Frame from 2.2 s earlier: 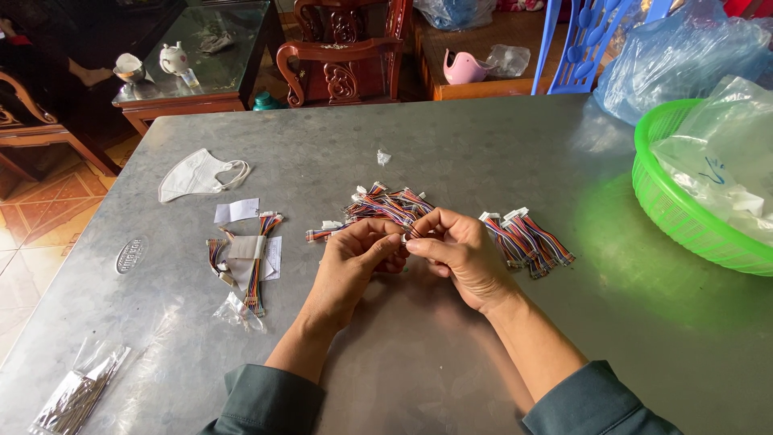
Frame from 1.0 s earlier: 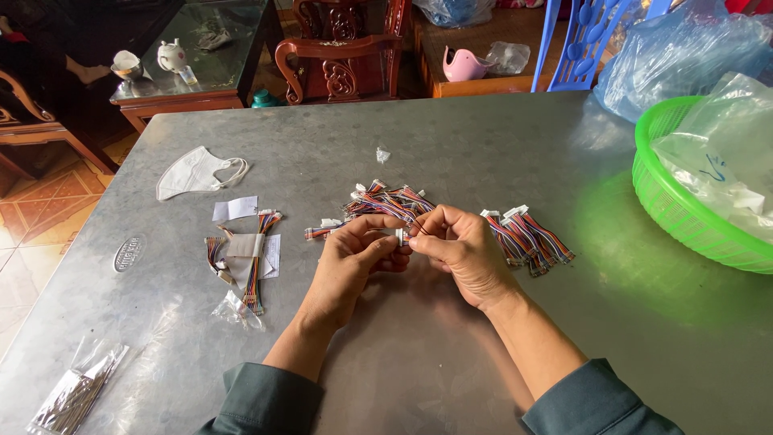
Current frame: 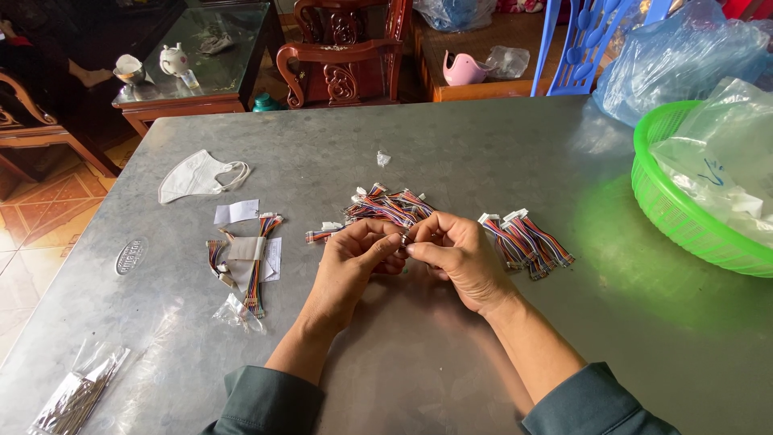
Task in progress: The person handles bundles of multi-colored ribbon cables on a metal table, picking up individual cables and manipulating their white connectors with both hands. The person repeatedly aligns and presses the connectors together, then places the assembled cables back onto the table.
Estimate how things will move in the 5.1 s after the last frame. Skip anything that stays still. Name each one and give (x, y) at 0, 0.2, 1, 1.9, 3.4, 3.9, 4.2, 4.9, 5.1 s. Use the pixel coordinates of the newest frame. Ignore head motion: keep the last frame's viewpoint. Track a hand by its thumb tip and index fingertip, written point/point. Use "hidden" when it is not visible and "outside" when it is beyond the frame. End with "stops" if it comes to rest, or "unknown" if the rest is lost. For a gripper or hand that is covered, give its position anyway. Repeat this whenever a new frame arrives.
multi-colored ribbon cable: (409, 237) (410, 236) (413, 235) (412, 239) (481, 214) hidden hidden hidden hidden
left hand: (399, 237)/(402, 234) (400, 236)/(401, 236) (403, 245)/(407, 228) (402, 249)/(406, 234) (359, 240)/(362, 213) (360, 253)/(370, 228) (370, 250)/(374, 226) (380, 252)/(379, 233) (393, 263)/(379, 229)
right hand: (404, 250)/(418, 248) (406, 248)/(419, 246) (411, 250)/(421, 249) (410, 248)/(421, 247) (463, 211)/(475, 209) (452, 222)/(450, 203) (447, 228)/(448, 208) (437, 209)/(436, 197) (430, 220)/(430, 207)

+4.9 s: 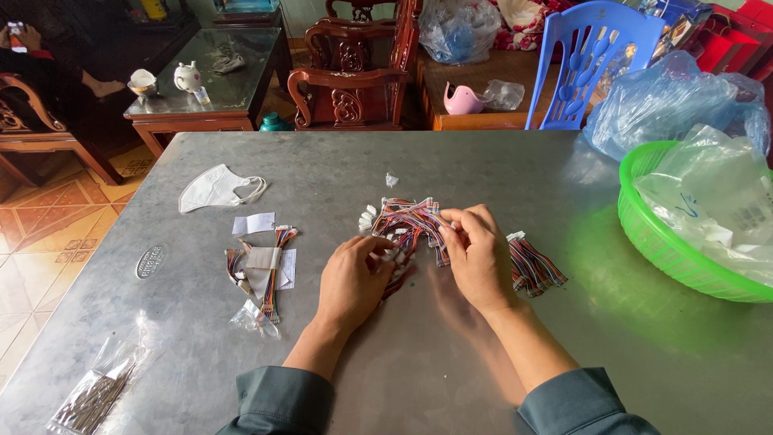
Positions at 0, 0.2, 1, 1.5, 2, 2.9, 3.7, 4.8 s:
multi-colored ribbon cable: (432, 221) (426, 221) (421, 234) (443, 221) (418, 248) (420, 256) (421, 262) (430, 243)
small white connector housing: hidden hidden hidden (392, 265) (399, 254) (408, 252) hidden hidden
left hand: (391, 266)/(390, 248) (403, 276)/(391, 244) (393, 267)/(395, 258) (393, 280)/(397, 261) (403, 265)/(399, 249) (416, 268)/(416, 269) (417, 278)/(415, 281) (416, 267)/(414, 261)
right hand: (444, 228)/(444, 217) (438, 237)/(437, 226) (424, 251)/(424, 250) (448, 243)/(450, 243) (423, 244)/(423, 245) (404, 252)/(408, 250) (417, 245)/(422, 247) (434, 243)/(433, 240)

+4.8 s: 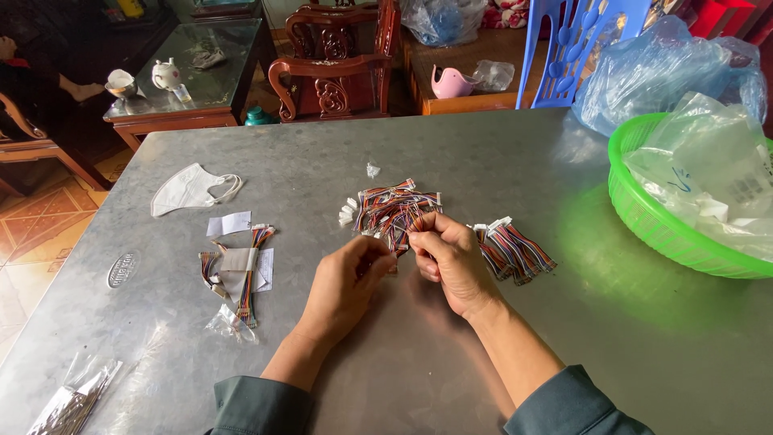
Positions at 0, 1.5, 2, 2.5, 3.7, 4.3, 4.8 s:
small white connector housing: hidden (374, 235) (380, 240) (383, 245) stops
left hand: (394, 261)/(392, 255) (377, 240)/(382, 226) (373, 244)/(379, 231) (379, 241)/(382, 239) (384, 252)/(388, 230) (381, 248)/(386, 234) (387, 247)/(390, 241)
right hand: (411, 235)/(410, 232) (387, 252)/(393, 248) (382, 256)/(388, 252) (385, 255)/(388, 253) (395, 256)/(403, 252) (390, 253)/(395, 249) (390, 252)/(398, 246)

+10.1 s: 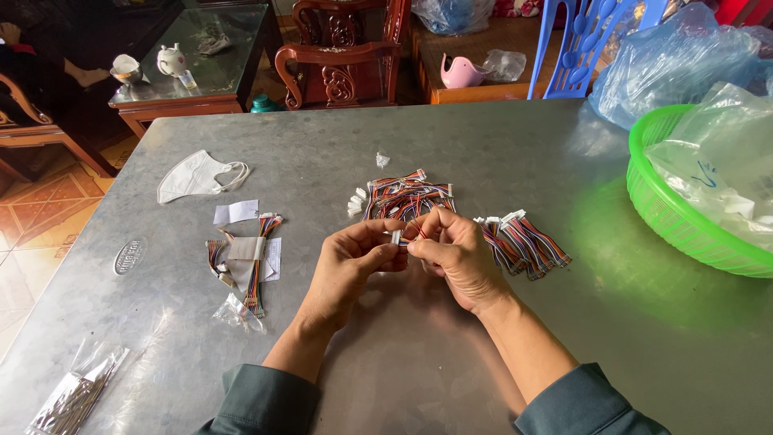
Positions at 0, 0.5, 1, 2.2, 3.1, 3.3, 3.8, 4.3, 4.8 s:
left hand: (398, 247)/(402, 225) (396, 247)/(402, 226) (392, 244)/(398, 228) (389, 233)/(397, 236) stops
right hand: (407, 248)/(422, 246) (405, 247)/(418, 245) (414, 229)/(408, 232) (403, 240)/(405, 244) (408, 247)/(416, 246) (406, 246)/(414, 245) (403, 245)/(411, 246) (409, 244)/(421, 243) (408, 246)/(419, 246)

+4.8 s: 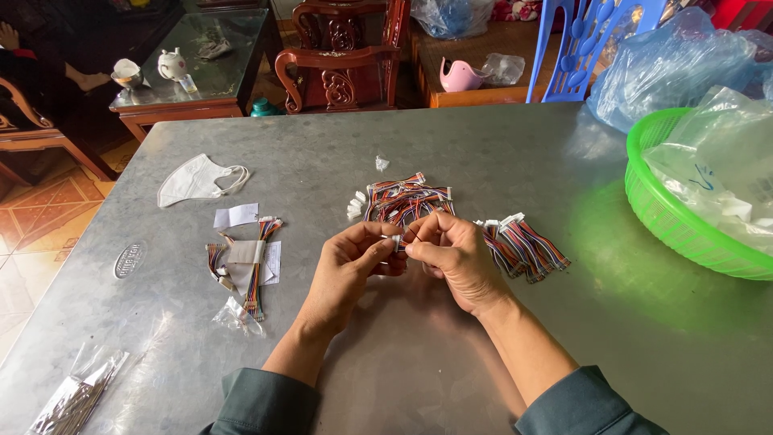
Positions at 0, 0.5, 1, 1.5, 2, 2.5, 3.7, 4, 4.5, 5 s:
multi-colored ribbon cable: (412, 237) (410, 238) (410, 242) (407, 243) (490, 242) (477, 227) hidden hidden hidden hidden
multi-colored ribbon cable: hidden hidden hidden hidden hidden hidden (421, 202) (425, 227) (410, 224) (425, 231)
small white connector housing: (397, 243) (398, 243) (398, 245) (400, 246) (473, 211) (474, 224) hidden hidden hidden hidden
small white connector housing: hidden hidden hidden hidden hidden (375, 251) (385, 260) (384, 261) (389, 265) (389, 237)
left hand: (392, 241)/(400, 232) (392, 242)/(402, 233) (394, 241)/(403, 233) (395, 242)/(404, 234) (379, 242)/(378, 247) (378, 268)/(380, 255) (395, 275)/(396, 258) (395, 276)/(396, 260) (387, 261)/(395, 248) (396, 263)/(402, 263)
right hand: (407, 249)/(419, 249) (407, 243)/(417, 241) (406, 254)/(418, 251) (403, 252)/(415, 248) (475, 218)/(484, 220) (459, 222)/(459, 216) (442, 205)/(447, 202) (434, 235)/(442, 235) (398, 244)/(401, 247) (401, 231)/(407, 234)

